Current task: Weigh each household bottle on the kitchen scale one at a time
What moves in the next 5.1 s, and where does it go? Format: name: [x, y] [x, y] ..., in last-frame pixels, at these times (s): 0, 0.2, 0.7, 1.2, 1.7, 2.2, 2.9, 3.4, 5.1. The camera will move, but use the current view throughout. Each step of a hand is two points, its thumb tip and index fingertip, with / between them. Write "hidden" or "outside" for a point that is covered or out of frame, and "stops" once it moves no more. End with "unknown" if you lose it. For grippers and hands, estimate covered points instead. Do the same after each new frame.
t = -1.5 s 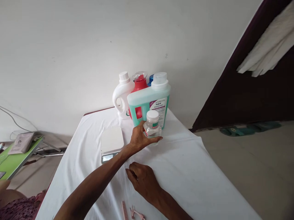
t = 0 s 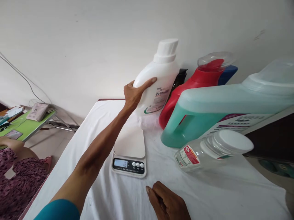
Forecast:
white detergent bottle: [157, 81] [139, 73] [122, 115] [124, 116] [125, 114] [126, 112] [126, 112] [126, 112] [121, 107]
left hand: [157, 78]/[146, 84] [137, 71]/[126, 82] [105, 112]/[95, 122] [110, 115]/[99, 122] [85, 114]/[100, 124] [97, 128]/[103, 139] [100, 128]/[101, 140] [104, 130]/[102, 140] [100, 102]/[99, 112]

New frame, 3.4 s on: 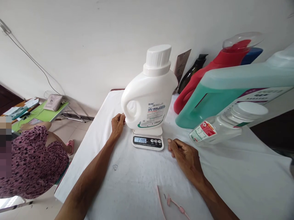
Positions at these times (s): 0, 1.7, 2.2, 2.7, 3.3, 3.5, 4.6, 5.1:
white detergent bottle: [150, 93] [146, 89] [114, 76] [113, 80] stops
beige squeeze tube: [182, 65] [182, 65] [182, 65] [182, 65] [182, 65] [180, 70] [147, 96] [151, 102]
left hand: [124, 113]/[123, 122] [131, 82]/[127, 93] [101, 68]/[101, 83] [98, 73]/[103, 83] [159, 76]/[152, 68] [185, 74]/[176, 73] [155, 105]/[151, 106] [158, 111]/[156, 109]

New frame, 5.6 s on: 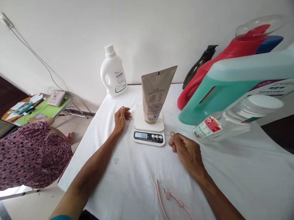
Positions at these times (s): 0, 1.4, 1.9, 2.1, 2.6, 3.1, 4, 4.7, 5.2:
beige squeeze tube: [155, 95] [155, 95] [155, 95] [155, 95] [155, 95] [157, 96] [132, 69] [132, 65] [132, 65]
large translucent bottle of green liquid: [237, 86] [237, 86] [237, 86] [237, 86] [237, 86] [237, 86] [237, 86] [246, 83] [222, 86]
left hand: [124, 104]/[130, 110] [129, 108]/[131, 113] [129, 108]/[131, 113] [129, 108]/[131, 113] [128, 107]/[130, 110] [162, 112]/[156, 109] [139, 80]/[134, 79] [258, 80]/[223, 92] [246, 70]/[212, 83]
right hand: [171, 132]/[172, 146] [169, 134]/[172, 147] [169, 134]/[172, 147] [169, 134]/[172, 147] [169, 133]/[172, 147] [172, 132]/[176, 147] [173, 133]/[179, 147] stops

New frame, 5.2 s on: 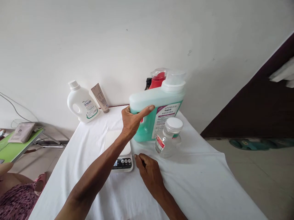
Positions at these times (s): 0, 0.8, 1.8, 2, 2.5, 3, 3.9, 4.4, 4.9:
large translucent bottle of green liquid: [156, 110] [107, 117] [114, 118] [112, 122] [112, 122] [112, 122] [112, 122] [113, 122] [99, 117]
left hand: [153, 105]/[143, 112] [90, 117]/[85, 125] [72, 124]/[83, 130] [78, 133]/[90, 138] [90, 137]/[96, 141] [93, 136]/[96, 141] [96, 137]/[97, 141] [82, 132]/[88, 127] [84, 115]/[79, 125]
right hand: [136, 154]/[142, 167] [133, 155]/[140, 169] [130, 158]/[137, 165] [131, 147]/[136, 154] [130, 145]/[133, 155] [130, 145]/[132, 154] [130, 145]/[132, 154] [130, 144]/[133, 153] [130, 143]/[134, 154]

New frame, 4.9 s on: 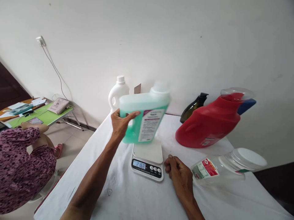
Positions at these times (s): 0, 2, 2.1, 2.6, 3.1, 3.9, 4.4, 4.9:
large translucent bottle of green liquid: [144, 116] [121, 102] stops
red detergent bottle with clear cap: [210, 122] [213, 124] [213, 124] [198, 113] [155, 119] [152, 123] stops
left hand: [139, 111]/[127, 118] [218, 117]/[197, 125] [220, 117]/[195, 125] [200, 105]/[178, 117] [151, 110]/[134, 121] [146, 118]/[132, 128] [124, 123]/[125, 135] [128, 127]/[123, 138]

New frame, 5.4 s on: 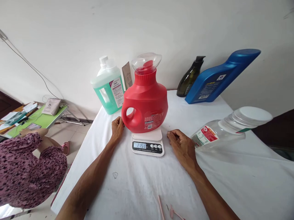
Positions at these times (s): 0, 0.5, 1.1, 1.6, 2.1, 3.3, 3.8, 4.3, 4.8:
red detergent bottle with clear cap: [145, 102] [145, 102] [145, 102] [145, 102] [145, 102] [143, 82] [135, 89] [134, 89] [137, 90]

